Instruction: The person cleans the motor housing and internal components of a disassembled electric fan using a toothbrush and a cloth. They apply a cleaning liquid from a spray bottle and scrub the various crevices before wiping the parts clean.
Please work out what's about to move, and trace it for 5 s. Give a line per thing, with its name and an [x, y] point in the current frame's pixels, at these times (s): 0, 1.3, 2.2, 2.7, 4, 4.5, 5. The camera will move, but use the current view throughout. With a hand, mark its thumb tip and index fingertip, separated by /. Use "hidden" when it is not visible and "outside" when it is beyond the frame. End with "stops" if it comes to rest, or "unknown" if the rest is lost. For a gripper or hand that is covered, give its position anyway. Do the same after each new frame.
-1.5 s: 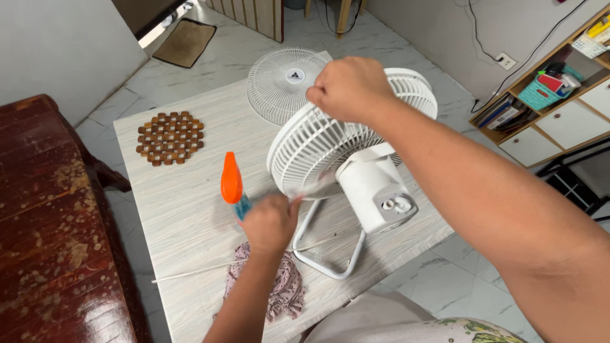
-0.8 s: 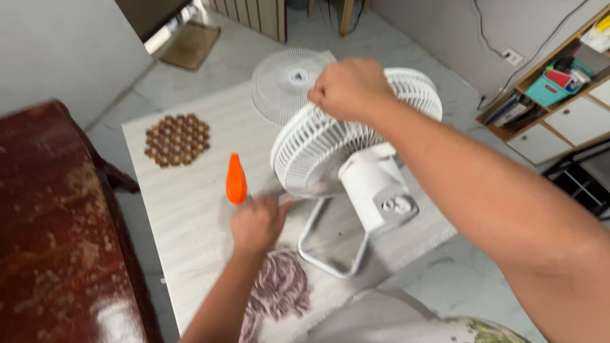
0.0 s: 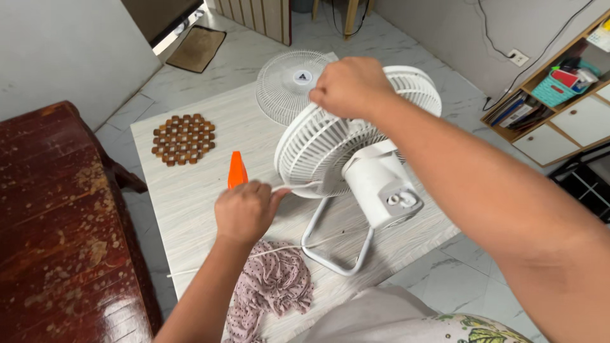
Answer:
white electric fan: [359, 159] [357, 161] [368, 155] [366, 155] [363, 156] [364, 160] [377, 166]
white and red toothbrush: [286, 188] [272, 132] [323, 168] [324, 180] [319, 186] [296, 221] [388, 187]
left hand: [290, 192]/[265, 202] [269, 135]/[238, 149] [328, 171]/[306, 187] [323, 186]/[314, 197] [317, 190]/[309, 203] [292, 231]/[292, 239] [250, 219]/[232, 215]
right hand: [316, 95]/[329, 103] [304, 109]/[323, 115] [389, 67]/[404, 94] [378, 69]/[400, 95] [380, 63]/[406, 91] [396, 64]/[408, 68] [372, 189]/[358, 207]

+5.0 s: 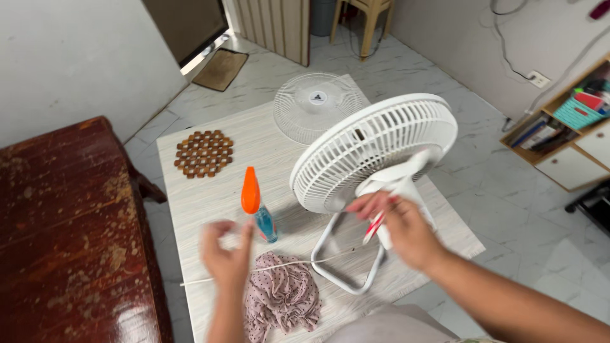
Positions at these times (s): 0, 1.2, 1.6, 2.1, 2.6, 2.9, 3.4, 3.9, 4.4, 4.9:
white and red toothbrush: [391, 202] [469, 219] [451, 223] [407, 224] [343, 225] [319, 209] [340, 187] [329, 201] [335, 200] [328, 206]
spray bottle with orange trigger: [258, 210] [327, 233] [243, 215] [245, 225] [239, 220] stops
left hand: [258, 230]/[241, 225] [339, 225]/[327, 227] [253, 193]/[243, 183] [264, 224]/[224, 195] [327, 238]/[329, 245] [307, 216]/[301, 227] [325, 203]/[324, 211] [321, 209]/[321, 218] [327, 212]/[328, 217] [320, 214]/[319, 222]
right hand: [374, 203]/[361, 221] [466, 214]/[446, 233] [456, 215]/[439, 227] [400, 227]/[388, 234] [391, 192]/[389, 184] [397, 92]/[394, 96] [394, 87]/[404, 104] [398, 88]/[407, 104] [397, 89]/[405, 106] [402, 89]/[414, 109]

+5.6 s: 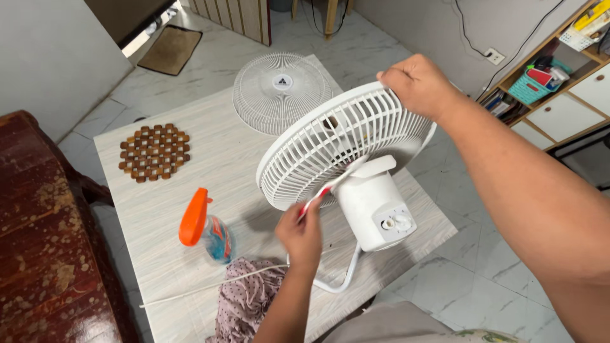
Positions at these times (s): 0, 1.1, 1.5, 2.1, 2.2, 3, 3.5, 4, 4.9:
white electric fan: [359, 173] [357, 170] [356, 167] [349, 164] [348, 172] [348, 169] [348, 169] [341, 173] [324, 170]
white and red toothbrush: [327, 190] [295, 227] [320, 191] [300, 192] [297, 192] [264, 193] [484, 193] [412, 203] [410, 192]
left hand: [315, 205]/[312, 208] [287, 235]/[275, 237] [307, 195]/[306, 194] [308, 191]/[307, 193] [314, 199]/[311, 202] [259, 195]/[234, 201] [432, 237]/[427, 223] [322, 208]/[338, 205] [360, 217]/[355, 206]
right hand: [383, 75]/[392, 98] [385, 67]/[391, 91] [383, 69]/[390, 89] [379, 74]/[385, 93] [378, 77]/[386, 95] [427, 91]/[426, 79] [454, 208]/[438, 208] [420, 210]/[405, 216] [415, 199]/[406, 204]

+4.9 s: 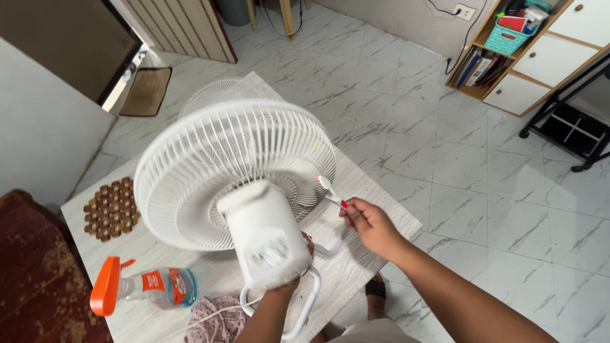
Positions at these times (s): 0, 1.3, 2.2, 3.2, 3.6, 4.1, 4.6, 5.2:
white electric fan: [245, 202] [288, 219] [280, 222] [277, 222] [286, 222] [283, 220] [278, 219] [273, 218]
white and red toothbrush: [341, 202] [332, 182] [351, 189] [337, 163] [337, 167] [329, 169] [333, 231] [334, 199]
left hand: [301, 237]/[299, 226] [330, 282]/[327, 274] [327, 286]/[325, 283] [324, 291]/[322, 288] [327, 289]/[324, 287] [326, 289]/[322, 280] [324, 289]/[322, 287] [321, 289]/[319, 283]
right hand: [346, 209]/[339, 216] [333, 170]/[325, 174] [357, 199]/[348, 198] [344, 164]/[336, 167] [342, 159]/[337, 164] [336, 159]/[334, 170] [346, 180]/[344, 183] [342, 213]/[351, 214]

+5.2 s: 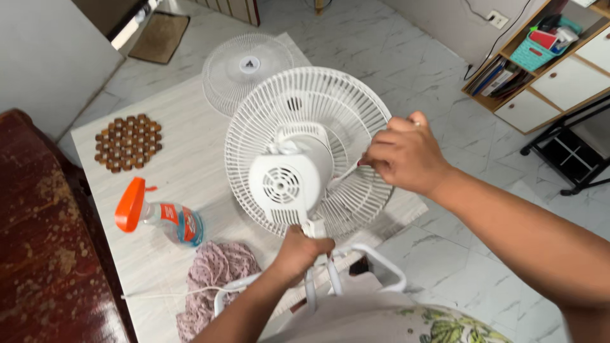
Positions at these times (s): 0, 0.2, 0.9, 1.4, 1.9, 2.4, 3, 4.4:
white electric fan: [299, 170] [293, 174] [289, 174] [292, 172] [279, 171] [287, 167] [286, 166] [265, 155]
white and red toothbrush: [360, 164] [353, 180] [371, 168] [357, 184] [341, 203] [335, 208] [345, 204] [374, 177]
left hand: [331, 247]/[329, 243] [330, 245]/[328, 238] [327, 245]/[325, 240] [327, 248]/[324, 240] [321, 237]/[320, 231] [325, 240]/[322, 230] [323, 238]/[319, 227] [313, 227]/[308, 220]
right hand: [366, 178]/[374, 180] [362, 194]/[363, 197] [385, 137]/[394, 140] [378, 153]/[370, 158] [352, 201]/[351, 198] [351, 207]/[335, 201] [377, 203]/[354, 200] [396, 171]/[385, 171]

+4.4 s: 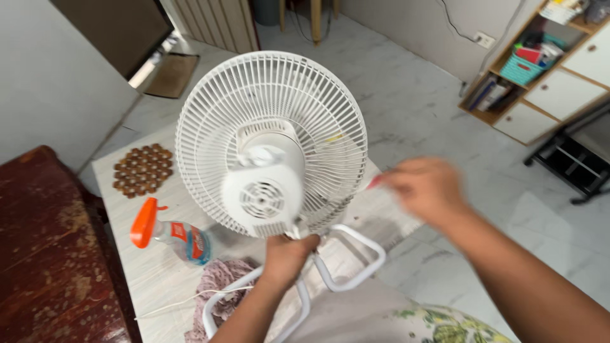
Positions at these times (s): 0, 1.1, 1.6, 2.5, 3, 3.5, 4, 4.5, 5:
white electric fan: [269, 170] [271, 172] [277, 170] [270, 179] [261, 181] [265, 174] [288, 165] stops
white and red toothbrush: [372, 184] [356, 139] [351, 105] [326, 206] [366, 182] [355, 156] [365, 134] [356, 170] [365, 120]
left hand: [317, 236]/[312, 230] [315, 239]/[309, 233] [319, 247]/[315, 243] [313, 239]/[313, 235] [307, 236]/[306, 233] [314, 239]/[311, 235] [325, 247]/[317, 216] [322, 242]/[317, 224] [325, 245]/[318, 223]
right hand: [392, 177]/[382, 177] [359, 132]/[366, 139] [360, 98]/[357, 105] [333, 206]/[332, 200] [379, 202]/[366, 199] [367, 171]/[383, 180] [383, 122]/[391, 125] [369, 127]/[381, 137] [384, 102]/[383, 113]

